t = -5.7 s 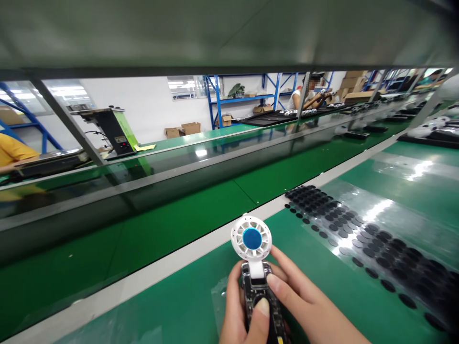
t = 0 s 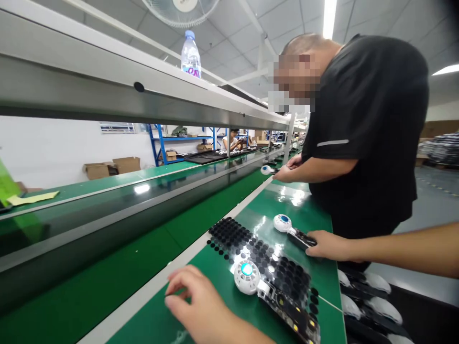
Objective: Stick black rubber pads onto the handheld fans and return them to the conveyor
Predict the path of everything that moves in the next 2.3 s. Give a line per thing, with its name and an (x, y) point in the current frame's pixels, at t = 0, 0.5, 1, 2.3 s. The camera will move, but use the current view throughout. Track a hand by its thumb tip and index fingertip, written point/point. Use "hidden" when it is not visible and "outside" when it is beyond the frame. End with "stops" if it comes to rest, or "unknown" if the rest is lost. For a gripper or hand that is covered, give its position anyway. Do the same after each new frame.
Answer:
handheld fan with white head and black handle: (273, 296) (259, 294) hidden outside
right hand: (173, 308)/(172, 292) (279, 312)/(285, 266) (184, 337)/outside outside

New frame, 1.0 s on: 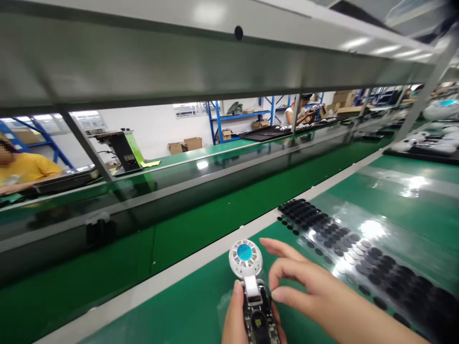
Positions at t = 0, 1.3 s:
right hand: (278, 291)/(281, 300) (264, 315)/(263, 332)

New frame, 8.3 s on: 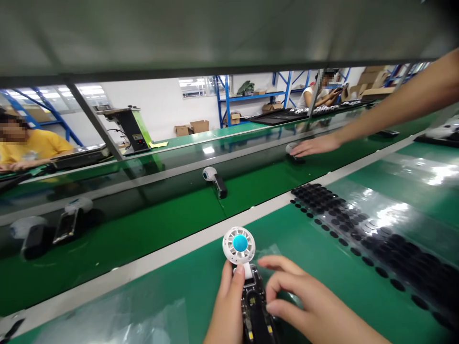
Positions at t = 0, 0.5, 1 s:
right hand: (274, 304)/(276, 312) (265, 283)/(268, 293) (259, 289)/(259, 300)

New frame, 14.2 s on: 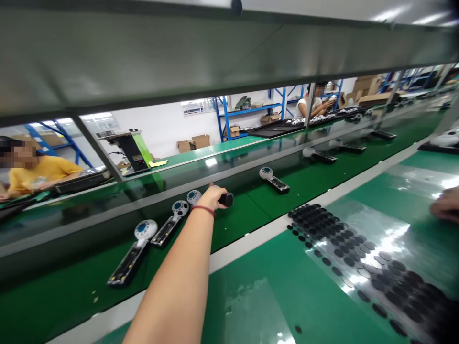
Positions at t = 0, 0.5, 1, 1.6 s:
handheld fan with white head and black handle: (219, 199) outside (215, 338) (213, 316)
left hand: (229, 185)/(226, 184) (214, 264)/(246, 284) (225, 277)/(255, 303) (228, 278)/(247, 282)

